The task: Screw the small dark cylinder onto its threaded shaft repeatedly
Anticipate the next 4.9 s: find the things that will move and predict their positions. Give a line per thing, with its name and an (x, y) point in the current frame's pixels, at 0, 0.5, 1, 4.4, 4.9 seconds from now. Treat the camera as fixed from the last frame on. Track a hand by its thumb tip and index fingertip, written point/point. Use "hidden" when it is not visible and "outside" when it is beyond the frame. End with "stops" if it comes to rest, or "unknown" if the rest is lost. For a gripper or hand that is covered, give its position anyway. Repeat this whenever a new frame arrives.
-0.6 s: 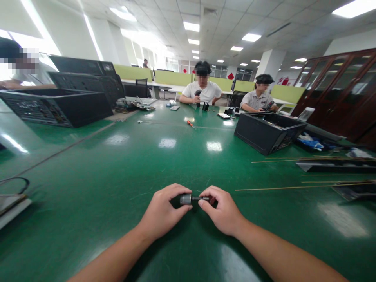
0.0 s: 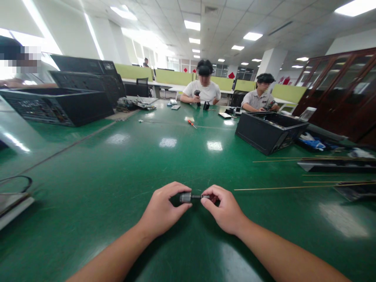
right hand: (203, 200)/(201, 201) (204, 198)/(202, 199) (204, 198)/(203, 198) (200, 219)/(185, 228) (199, 222)/(186, 228)

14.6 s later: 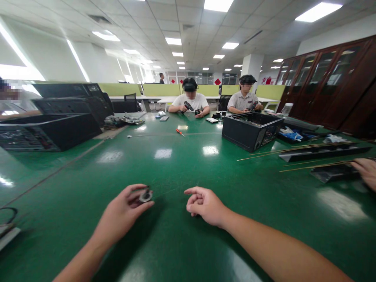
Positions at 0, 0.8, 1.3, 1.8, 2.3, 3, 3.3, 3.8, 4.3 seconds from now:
small dark metal cylinder with threaded shaft: (145, 195) (187, 195) stops
left hand: (155, 201)/(146, 191) (187, 200)/(188, 190) (188, 201)/(188, 192) (187, 200)/(188, 190) stops
right hand: (187, 210)/(184, 194) (193, 204)/(190, 194) (191, 201)/(189, 196) (191, 200)/(190, 195) (191, 199)/(191, 196) (192, 198)/(192, 195) stops

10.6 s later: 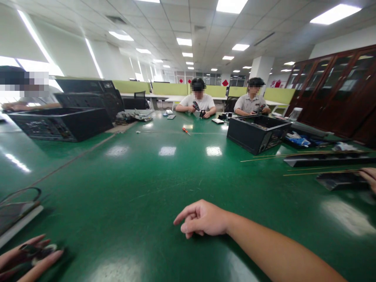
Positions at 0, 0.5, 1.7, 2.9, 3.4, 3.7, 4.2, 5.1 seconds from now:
small dark metal cylinder with threaded shaft: hidden (117, 181) (190, 193) (190, 193) (189, 193) (189, 192) (188, 192) (187, 189)
right hand: (179, 233)/(173, 227) (187, 210)/(183, 199) (195, 198)/(194, 192) (195, 197)/(195, 195) (196, 197)/(195, 194) (196, 196)/(195, 194) (197, 194)/(196, 193) (199, 190)/(199, 190)

